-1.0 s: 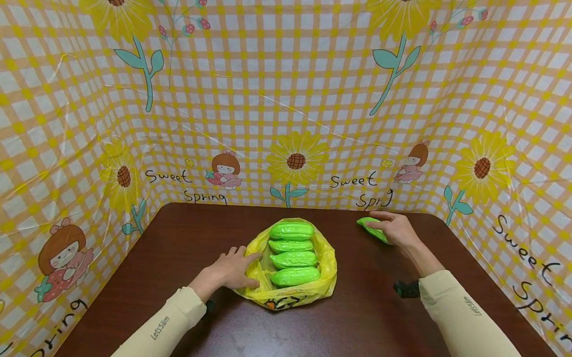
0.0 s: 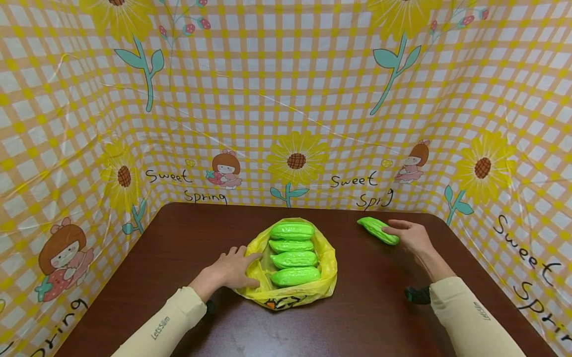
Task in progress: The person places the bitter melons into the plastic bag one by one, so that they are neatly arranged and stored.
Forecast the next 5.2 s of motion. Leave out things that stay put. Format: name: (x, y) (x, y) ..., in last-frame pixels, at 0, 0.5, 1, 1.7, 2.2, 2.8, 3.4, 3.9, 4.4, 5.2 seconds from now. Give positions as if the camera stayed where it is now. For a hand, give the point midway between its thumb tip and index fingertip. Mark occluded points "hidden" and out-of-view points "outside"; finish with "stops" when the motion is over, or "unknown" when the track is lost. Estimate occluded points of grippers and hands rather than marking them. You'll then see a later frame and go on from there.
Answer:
green bitter melon: (378, 230) (378, 230) (378, 230) (378, 230) (378, 230) (376, 229) (370, 226) (361, 223) (351, 223) (332, 224)
right hand: (399, 223) (403, 226) (404, 230) (403, 233) (404, 233) (402, 231) (397, 226) (387, 224) (377, 223) (360, 224)

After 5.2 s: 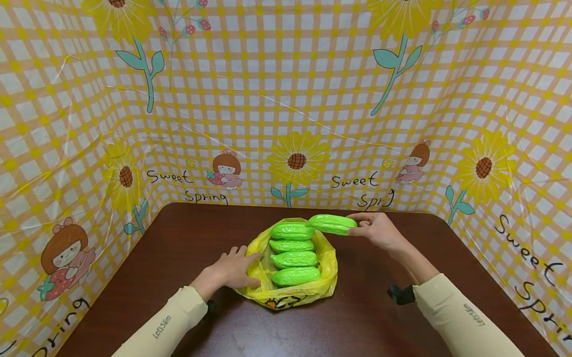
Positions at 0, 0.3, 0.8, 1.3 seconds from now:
green bitter melon: (333, 224) (323, 227) (307, 235) (298, 242)
right hand: (361, 224) (351, 227) (336, 234) (326, 238)

